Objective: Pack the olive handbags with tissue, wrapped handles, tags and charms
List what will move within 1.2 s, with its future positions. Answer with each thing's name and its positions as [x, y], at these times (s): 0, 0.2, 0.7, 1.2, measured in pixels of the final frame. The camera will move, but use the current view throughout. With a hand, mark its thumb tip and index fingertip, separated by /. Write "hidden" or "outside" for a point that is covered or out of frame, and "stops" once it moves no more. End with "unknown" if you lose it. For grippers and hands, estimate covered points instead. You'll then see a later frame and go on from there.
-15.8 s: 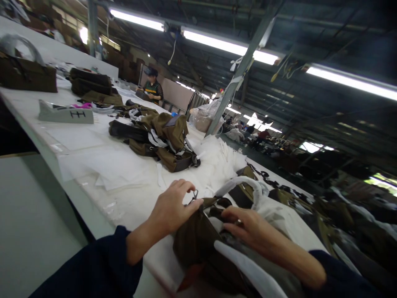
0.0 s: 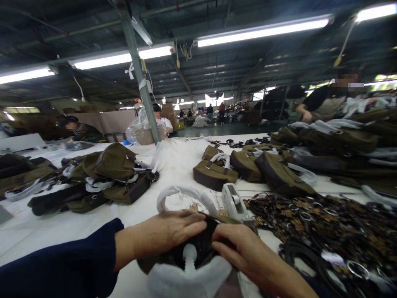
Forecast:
coiled black strap with white wrapping: [193, 240] [191, 250] [198, 250] [191, 253]
left hand: [192, 237]/[208, 235] [195, 257]/[203, 242] [197, 261]/[204, 250] [185, 249]/[193, 242]
right hand: [215, 245]/[217, 252] [216, 248]/[216, 254] [219, 256]/[216, 261] [240, 238]/[235, 235]

